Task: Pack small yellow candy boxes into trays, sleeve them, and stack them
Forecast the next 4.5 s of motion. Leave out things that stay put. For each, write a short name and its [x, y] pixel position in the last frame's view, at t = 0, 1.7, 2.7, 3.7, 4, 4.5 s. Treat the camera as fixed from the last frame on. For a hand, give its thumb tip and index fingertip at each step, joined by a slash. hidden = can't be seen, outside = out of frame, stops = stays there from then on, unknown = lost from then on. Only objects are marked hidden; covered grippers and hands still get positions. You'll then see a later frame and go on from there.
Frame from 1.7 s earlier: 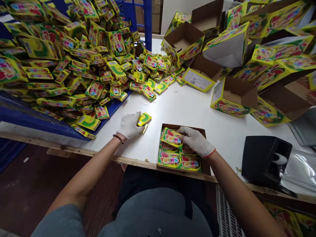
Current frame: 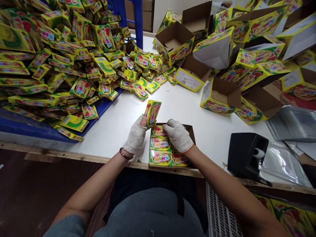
yellow candy box: [151, 114] [199, 134] [176, 160] [180, 162] stops
yellow candy box: [153, 86] [153, 86] [153, 86] [153, 86] [153, 86] [165, 85]
left hand: [146, 116]/[154, 115] [183, 167]/[176, 165] [146, 93]/[147, 93] [173, 150]/[175, 141] [171, 133]/[172, 130] [163, 92]/[161, 89]
right hand: [166, 129]/[162, 130] [200, 131]/[200, 116] [182, 157]/[177, 154] [182, 148]/[176, 141] [183, 149]/[179, 148] [185, 127]/[178, 125]

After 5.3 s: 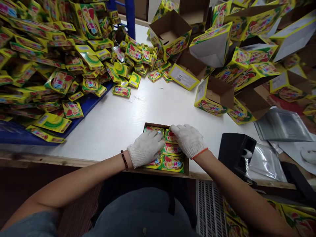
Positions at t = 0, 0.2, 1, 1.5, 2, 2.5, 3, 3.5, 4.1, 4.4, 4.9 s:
yellow candy box: [121, 92] [121, 92] [121, 93] [136, 133] [118, 154] [138, 154] [148, 166] stops
yellow candy box: [73, 109] [73, 109] [73, 109] [73, 109] [73, 109] [73, 109] [85, 111] [155, 147] [148, 152] stops
yellow candy box: [90, 84] [90, 84] [90, 84] [90, 84] [90, 84] [90, 84] [90, 84] [88, 91] [145, 127] [151, 136] [145, 133]
yellow candy box: hidden hidden hidden hidden hidden hidden hidden hidden [45, 100] [66, 101] [112, 121]
left hand: [159, 152]/[161, 144] [159, 156]/[161, 145] [125, 96]/[122, 92] [136, 112]/[136, 113] [126, 147]/[124, 134] [115, 140]/[115, 132] [87, 114]/[84, 112] [102, 109]/[102, 103] [145, 143]/[149, 136] [80, 101]/[63, 92] [112, 116]/[108, 105]
right hand: [176, 134]/[173, 132] [179, 133]/[176, 131] [177, 145]/[168, 139] [158, 136]/[157, 128] [162, 141]/[161, 133] [152, 154]/[144, 148] [152, 161]/[152, 162] [157, 141]/[153, 139] [150, 128]/[149, 123] [160, 131]/[154, 132] [154, 133]/[148, 130]

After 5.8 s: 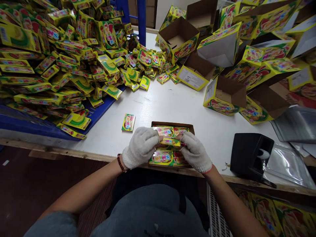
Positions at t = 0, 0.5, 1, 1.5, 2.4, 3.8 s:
yellow candy box: [169, 141] [163, 142] [161, 140] [158, 142] stops
yellow candy box: [128, 122] [128, 122] [128, 122] [145, 130] [178, 145] hidden
yellow candy box: [77, 121] [77, 121] [77, 121] [77, 121] [95, 111] [83, 120]
yellow candy box: [71, 132] [71, 132] [71, 132] [71, 132] [71, 132] [110, 130]
left hand: [157, 144]/[162, 139] [158, 149]/[157, 149] [154, 137]/[151, 125] unknown
right hand: [181, 145]/[174, 138] [178, 145]/[170, 140] [169, 141]/[169, 128] [171, 137]/[175, 124] [175, 155]/[173, 154] [177, 144]/[174, 143]

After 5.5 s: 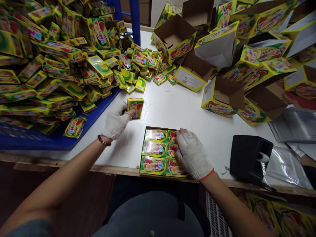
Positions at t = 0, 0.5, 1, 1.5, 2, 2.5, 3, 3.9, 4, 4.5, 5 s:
yellow candy box: [75, 127] [75, 127] [75, 127] [129, 142] [156, 161] [158, 157] [151, 162] [151, 162] [151, 162] hidden hidden
yellow candy box: [135, 108] [157, 144] [151, 158] [150, 170] [153, 171] stops
yellow candy box: hidden hidden hidden hidden hidden [88, 105] [88, 105] [156, 136] [157, 133] [159, 137] [154, 137]
left hand: [136, 110]/[133, 110] [159, 144]/[151, 134] [88, 132]/[81, 128] [125, 138]/[128, 140] [148, 149]/[154, 138] [96, 111]/[83, 106] [96, 110]/[83, 106] [144, 128]/[145, 137] [147, 127]/[148, 128] [159, 148]/[159, 139] [139, 138]/[142, 125]
right hand: [175, 146]/[175, 132] [170, 146]/[165, 134] [153, 158]/[152, 143] [152, 164]/[152, 167] [164, 142]/[159, 132] [167, 144]/[167, 133] [173, 137]/[173, 140] [165, 138]/[164, 128] [165, 134]/[163, 128] [164, 139]/[159, 136] [154, 152]/[162, 133]

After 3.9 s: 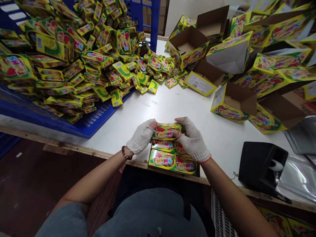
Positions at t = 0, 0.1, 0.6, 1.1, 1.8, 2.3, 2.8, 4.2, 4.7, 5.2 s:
yellow candy box: [117, 98] [117, 98] [117, 98] [117, 98] [160, 121] [188, 162] [179, 162] [183, 163] stops
yellow candy box: hidden hidden hidden hidden hidden [133, 117] [132, 119] [183, 147] stops
yellow candy box: hidden hidden hidden hidden hidden [144, 105] [144, 105] [150, 101] [185, 133] [181, 134]
left hand: [157, 120]/[156, 130] [159, 120]/[159, 123] [168, 142]/[168, 135] [151, 131]/[153, 121] [153, 117]/[152, 117] [170, 174]/[174, 145] [134, 127]/[131, 120] [155, 103]/[153, 105] [173, 130]/[176, 123] [178, 153]/[181, 131]
right hand: [175, 132]/[174, 123] [174, 129]/[173, 124] [173, 135]/[168, 132] [163, 145]/[172, 128] [176, 132]/[174, 124] [185, 157]/[178, 148] [176, 172]/[174, 161] [192, 141]/[194, 126] [184, 127]/[181, 127] [181, 126]/[178, 123]

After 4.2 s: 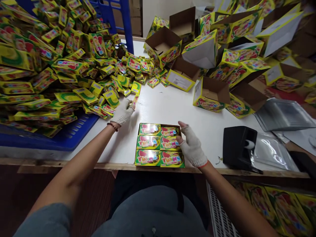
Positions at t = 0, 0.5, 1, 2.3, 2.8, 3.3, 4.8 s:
yellow candy box: [133, 103] [170, 130] [168, 131] [176, 118] stops
clear plastic sleeve: [273, 153] [273, 153] [273, 153] [288, 139] [293, 140] [299, 140] [222, 116]
left hand: [138, 105]/[137, 106] [158, 129]/[161, 121] [166, 150]/[167, 128] [168, 148]/[186, 136] [164, 146]/[170, 137] [168, 146]/[173, 137] [205, 139]/[201, 130]
right hand: [177, 136]/[177, 121] [169, 124]/[166, 124] [166, 124]/[164, 121] [267, 135]/[267, 134] unknown

